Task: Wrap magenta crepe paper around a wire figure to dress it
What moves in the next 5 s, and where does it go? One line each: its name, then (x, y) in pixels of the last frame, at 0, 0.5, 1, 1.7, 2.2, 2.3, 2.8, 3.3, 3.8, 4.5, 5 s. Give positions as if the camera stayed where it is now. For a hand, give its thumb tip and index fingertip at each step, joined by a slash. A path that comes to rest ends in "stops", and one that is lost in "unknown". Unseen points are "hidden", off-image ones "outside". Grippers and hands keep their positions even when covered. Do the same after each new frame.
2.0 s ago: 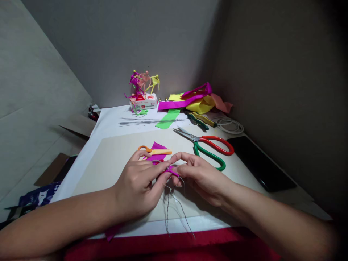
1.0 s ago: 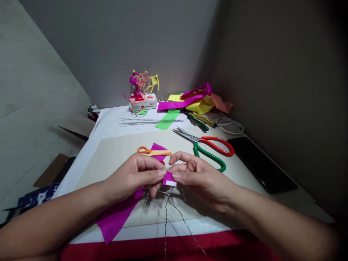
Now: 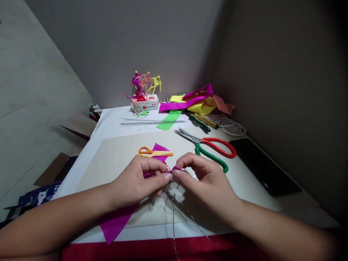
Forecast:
twisted wire figure with magenta paper wrap: (175, 193) (174, 191) (174, 191) (173, 192) (171, 189) (171, 189) (171, 192) (171, 196) (177, 200) (175, 191) (172, 183)
left hand: (173, 176)/(170, 185) (171, 176)/(170, 187) (167, 176)/(170, 183) (165, 174)/(176, 168) (167, 174)/(171, 174) (168, 174)/(166, 185) (171, 177)/(168, 186) (169, 180)/(167, 191) (170, 191)/(175, 202) (169, 178)/(172, 189) (168, 175)/(176, 179)
right hand: (174, 170)/(175, 172) (173, 168)/(175, 171) (174, 172)/(176, 176) (174, 172)/(175, 174) (172, 174)/(173, 174) (172, 174)/(173, 175) (174, 176)/(176, 181) (172, 181)/(173, 187) (172, 190)/(178, 192) (174, 170)/(176, 173) (175, 176)/(173, 177)

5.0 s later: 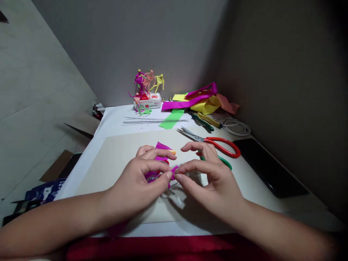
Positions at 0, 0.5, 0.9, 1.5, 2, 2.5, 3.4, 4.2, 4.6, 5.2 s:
twisted wire figure with magenta paper wrap: (175, 181) (176, 181) (177, 179) (178, 178) (176, 182) (174, 184) (173, 188) (171, 189) (170, 189) (168, 191)
left hand: (171, 173)/(179, 178) (170, 172)/(179, 180) (172, 172)/(178, 180) (171, 172)/(172, 185) (171, 180)/(175, 190) (169, 182)/(173, 193) (169, 171)/(177, 181) (167, 172)/(175, 180) (166, 173)/(174, 179) (165, 173)/(176, 184)
right hand: (178, 174)/(176, 175) (180, 174)/(177, 175) (184, 173)/(182, 177) (198, 182)/(200, 185) (182, 180)/(176, 177) (183, 183)/(177, 180) (178, 174)/(181, 174) (183, 173)/(181, 170) (176, 174)/(174, 174) (180, 173)/(178, 184)

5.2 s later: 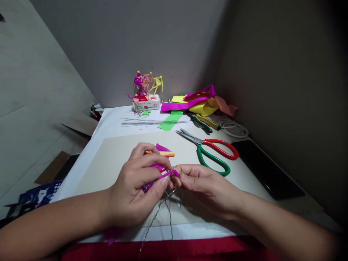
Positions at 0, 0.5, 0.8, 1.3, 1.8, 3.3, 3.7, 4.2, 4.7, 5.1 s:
twisted wire figure with magenta paper wrap: (167, 194) (167, 193) (166, 197) (166, 197) (167, 193) (175, 175) (172, 175) (188, 163) (175, 179) (181, 174)
wide magenta crepe paper strip: (154, 170) (154, 170) (154, 170) (154, 170) (154, 170) (154, 170) (154, 170) (154, 170) (154, 170) (129, 198)
orange and yellow craft scissors: (160, 154) (160, 154) (160, 154) (160, 154) (160, 154) (160, 154) (160, 154) (152, 156) (149, 159) (145, 158)
left hand: (165, 176)/(176, 187) (167, 180)/(165, 197) (168, 184)/(159, 204) (167, 182)/(155, 202) (166, 181)/(161, 199) (164, 170)/(162, 179) (162, 161)/(166, 172) (152, 152)/(153, 147) (142, 165)/(147, 162) (135, 163)/(133, 165)
right hand: (180, 176)/(178, 187) (176, 176)/(176, 175) (174, 187)/(175, 186) (173, 184)/(175, 179) (176, 176)/(175, 183) (179, 158)/(181, 163) (181, 163)/(178, 164) (191, 151)/(187, 152) (174, 177)/(163, 175) (160, 148)/(161, 145)

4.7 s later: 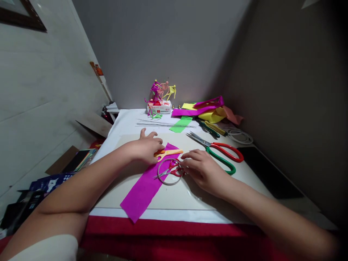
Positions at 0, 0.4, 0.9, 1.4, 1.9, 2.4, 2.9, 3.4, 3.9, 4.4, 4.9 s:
twisted wire figure with magenta paper wrap: (186, 173) (192, 169) (199, 164) (199, 164) (199, 164) hidden hidden hidden hidden hidden (200, 162)
wide magenta crepe paper strip: (149, 183) (148, 183) (153, 169) (180, 134) (207, 181) (183, 182) (187, 185) (189, 184) (188, 184) (191, 184) (179, 172)
orange and yellow craft scissors: (165, 153) (162, 153) (153, 147) (162, 152) (161, 148) (159, 144) stops
left hand: (158, 158)/(162, 157) (152, 156)/(151, 158) (144, 151)/(144, 150) (172, 146)/(171, 121) (181, 132)/(193, 152) (187, 158)/(188, 160) (182, 160)/(186, 161) (184, 153)/(183, 159) (189, 160)/(184, 170) (190, 155)/(189, 169) (179, 141)/(177, 151)
right hand: (188, 169)/(178, 167) (173, 146)/(173, 143) (174, 136)/(173, 136) (194, 114)/(193, 113) (196, 126)/(196, 128) (189, 158)/(187, 153) (196, 162)/(185, 158) (199, 162)/(187, 159) (192, 155)/(191, 149) (193, 155)/(194, 151) (201, 153)/(200, 154)

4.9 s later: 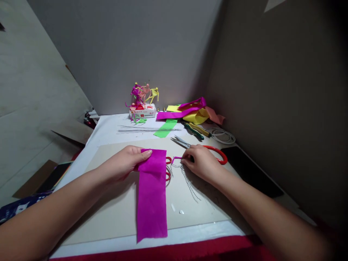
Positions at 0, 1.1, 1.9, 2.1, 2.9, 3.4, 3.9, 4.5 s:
twisted wire figure with magenta paper wrap: (183, 170) (189, 162) (177, 182) (179, 184) (180, 182) (191, 175) hidden hidden
wide magenta crepe paper strip: (152, 192) (154, 192) (156, 209) (156, 211) (155, 213) (155, 208) (159, 214) (158, 214)
left hand: (156, 152)/(155, 163) (159, 154)/(163, 162) (163, 167)/(156, 182) (165, 169)/(161, 182) (165, 172)/(162, 183) (161, 166)/(155, 180) (167, 172)/(169, 185) (167, 171)/(164, 189)
right hand: (184, 159)/(184, 161) (187, 152)/(186, 148) (176, 164)/(176, 166) (174, 166)/(176, 167) (174, 164)/(177, 167) (182, 161)/(184, 164) (166, 177)/(167, 171) (167, 174)/(171, 178)

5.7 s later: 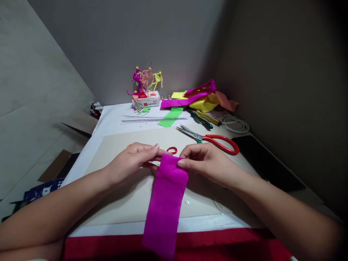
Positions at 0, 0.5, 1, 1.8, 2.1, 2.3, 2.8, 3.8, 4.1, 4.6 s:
twisted wire figure with magenta paper wrap: (213, 197) hidden hidden hidden hidden hidden hidden hidden (196, 168) (191, 167)
wide magenta crepe paper strip: (166, 203) (165, 210) (164, 210) (159, 209) (159, 205) (156, 207) (156, 211) (154, 204) (151, 192) (122, 150)
left hand: (164, 147)/(174, 163) (170, 163)/(159, 182) (171, 164)/(154, 181) (180, 178)/(160, 197) (180, 174)/(187, 190) (181, 181)/(190, 195) (183, 181)/(188, 196) (177, 169)/(185, 178) (169, 160)/(179, 165) (128, 113)/(143, 117)
right hand: (177, 164)/(181, 166) (174, 169)/(175, 173) (175, 167)/(174, 171) (173, 167)/(171, 169) (176, 164)/(175, 166) (172, 167)/(171, 170) (173, 165)/(174, 170) (174, 163)/(178, 167) (186, 144)/(187, 149) (183, 150)/(180, 152)

